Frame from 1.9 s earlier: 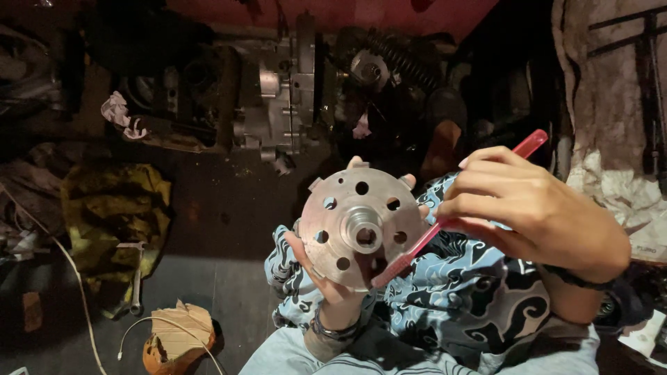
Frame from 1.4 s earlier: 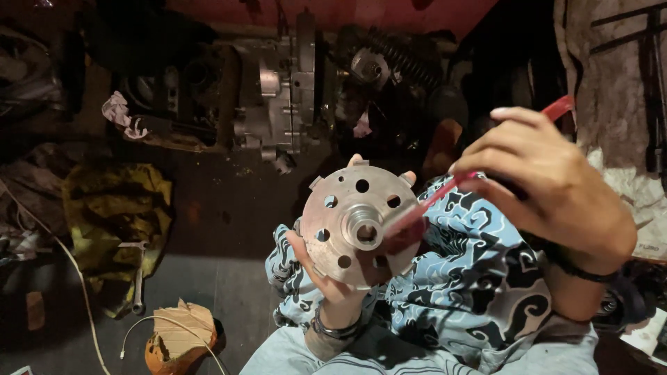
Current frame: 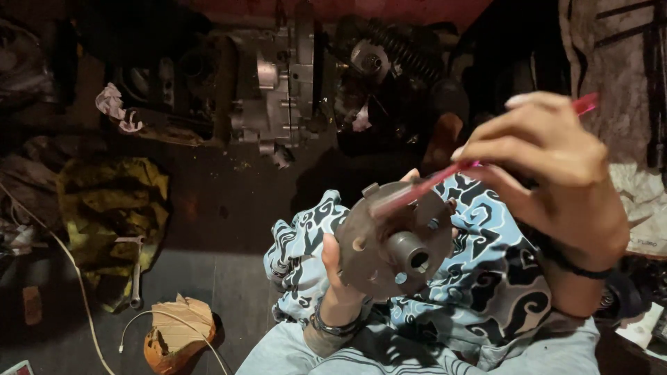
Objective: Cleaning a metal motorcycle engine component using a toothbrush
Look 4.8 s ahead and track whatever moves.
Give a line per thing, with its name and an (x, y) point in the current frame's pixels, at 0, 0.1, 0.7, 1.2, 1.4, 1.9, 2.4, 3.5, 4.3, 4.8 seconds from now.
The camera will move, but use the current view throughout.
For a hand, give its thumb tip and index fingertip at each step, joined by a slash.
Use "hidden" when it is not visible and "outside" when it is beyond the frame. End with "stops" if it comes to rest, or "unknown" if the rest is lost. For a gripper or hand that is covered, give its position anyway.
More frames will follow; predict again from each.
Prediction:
round perforated metal clutch plate: (396, 241) (395, 240) (392, 239) (388, 237) (385, 235) (384, 234) (385, 232) (374, 233) (367, 228) (372, 232)
red toothbrush: (474, 162) (471, 169) (473, 160) (453, 202) (453, 205) (459, 179) (454, 196) (461, 192) (470, 183) (463, 200)
left hand: (373, 229)/(409, 180) (328, 231)/(400, 177) (326, 231)/(405, 172) (314, 232)/(390, 174) (316, 224)/(391, 169) (354, 219)/(385, 167) (314, 224)/(381, 167) (297, 230)/(378, 165) (290, 231)/(366, 164) (296, 239)/(376, 168)
right hand: (465, 174)/(461, 155) (471, 180)/(461, 166) (463, 173)/(460, 150) (460, 210)/(450, 195) (462, 213)/(450, 198) (469, 192)/(465, 175) (462, 205)/(453, 189) (474, 204)/(471, 196) (474, 199)/(468, 184) (472, 208)/(469, 200)

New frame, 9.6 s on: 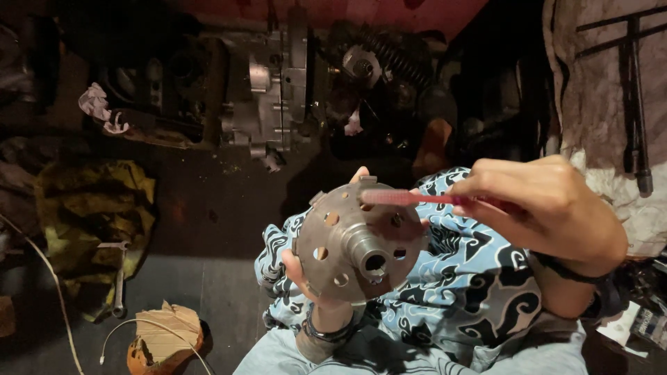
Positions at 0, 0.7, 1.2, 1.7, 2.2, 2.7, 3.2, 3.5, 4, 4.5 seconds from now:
red toothbrush: (454, 200) (451, 221) (455, 211) (454, 215) (458, 192) (453, 203) (452, 214) (450, 215) (457, 197) (455, 206)
left hand: (281, 251)/(360, 176) (281, 255)/(362, 174) (279, 259)/(339, 188) (278, 254)/(361, 173) (283, 251)/(360, 175) (413, 236)/(399, 198) (283, 257)/(361, 174) (284, 255)/(360, 176) (287, 247)/(361, 176) (285, 252)/(363, 176)
right hand: (462, 213)/(454, 198) (464, 230)/(455, 222) (464, 221)/(457, 208) (461, 226)/(457, 217) (462, 205)/(461, 194) (466, 215)/(454, 202) (462, 224)/(452, 209) (461, 225)/(451, 208) (461, 208)/(457, 197) (465, 219)/(458, 206)

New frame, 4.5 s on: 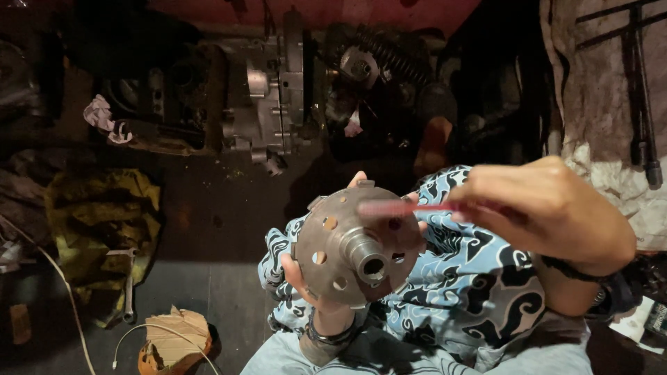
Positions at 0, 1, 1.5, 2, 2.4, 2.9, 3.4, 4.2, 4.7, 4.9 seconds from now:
round perforated metal clutch plate: (356, 246) (356, 247) (356, 247) (358, 246) (358, 248) (360, 248) (359, 258) (420, 165) (401, 150) (389, 140)
red toothbrush: (450, 207) (451, 206) (453, 203) (454, 198) (453, 202) (458, 197) (457, 208) (499, 130) (472, 145) (489, 136)
left hand: (282, 257)/(359, 179) (281, 255)/(356, 180) (282, 254)/(359, 180) (286, 256)/(361, 179) (282, 256)/(360, 182) (284, 258)/(327, 199) (286, 267)/(362, 188) (348, 190)/(397, 142) (339, 167)/(393, 130) (325, 162)/(378, 110)
right hand: (461, 220)/(454, 207) (463, 219)/(457, 205) (462, 213)/(455, 200) (463, 208)/(455, 197) (460, 216)/(455, 203) (469, 210)/(459, 197) (470, 220)/(459, 205) (519, 144)/(515, 122) (465, 147)/(474, 137) (484, 138)/(489, 123)

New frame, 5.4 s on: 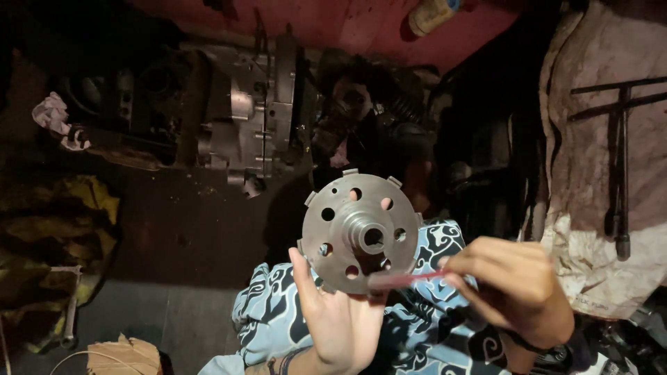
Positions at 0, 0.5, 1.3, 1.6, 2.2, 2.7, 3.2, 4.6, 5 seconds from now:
round perforated metal clutch plate: (361, 232) (361, 240) (359, 239) (369, 239) (371, 244) (365, 237) (353, 236) stops
red toothbrush: (442, 273) (462, 235) (448, 235) (436, 219) (433, 235) (435, 239) (441, 259) (436, 273) (445, 251)
left hand: (293, 248)/(357, 198) (296, 246)/(358, 200) (292, 248)/(346, 209) (303, 246)/(363, 211) (309, 246)/(363, 209) (302, 245)/(356, 211) (293, 243)/(350, 200) (294, 241)/(357, 197) (296, 238)/(353, 195)
right hand: (443, 273)/(443, 263) (464, 244)/(469, 226) (450, 246)/(451, 232) (455, 250)/(444, 214) (469, 274)/(436, 228) (459, 281)/(440, 234) (470, 296)/(448, 256) (463, 299)/(436, 268) (469, 281)/(448, 246)

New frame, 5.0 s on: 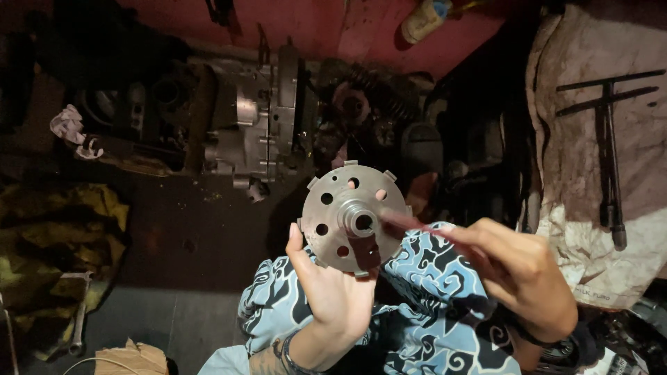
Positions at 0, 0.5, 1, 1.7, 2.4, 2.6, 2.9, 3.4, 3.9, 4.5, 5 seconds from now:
round perforated metal clutch plate: (354, 218) (356, 217) (354, 219) (353, 221) (355, 221) (353, 219) (354, 218) (357, 219) (360, 221) (391, 233) (381, 231)
red toothbrush: (442, 234) (434, 266) (446, 227) (440, 237) (440, 246) (443, 226) (441, 241) (441, 231) (450, 221) (449, 228) (457, 218)
left hand: (298, 224)/(352, 182) (295, 229)/(349, 191) (295, 225)/(351, 184) (296, 226)/(352, 186) (294, 227)/(367, 193) (294, 229)/(339, 187) (294, 224)/(348, 183) (299, 224)/(356, 184) (299, 227)/(347, 191) (328, 228)/(383, 207) (317, 227)/(372, 202)
right hand: (466, 263)/(445, 229) (450, 283)/(428, 262) (472, 260)/(448, 222) (460, 265)/(437, 233) (456, 272)/(437, 241) (467, 251)/(449, 222) (463, 271)/(439, 239) (463, 261)/(446, 230) (472, 255)/(452, 215) (472, 253)/(448, 221) (469, 237)/(459, 211)

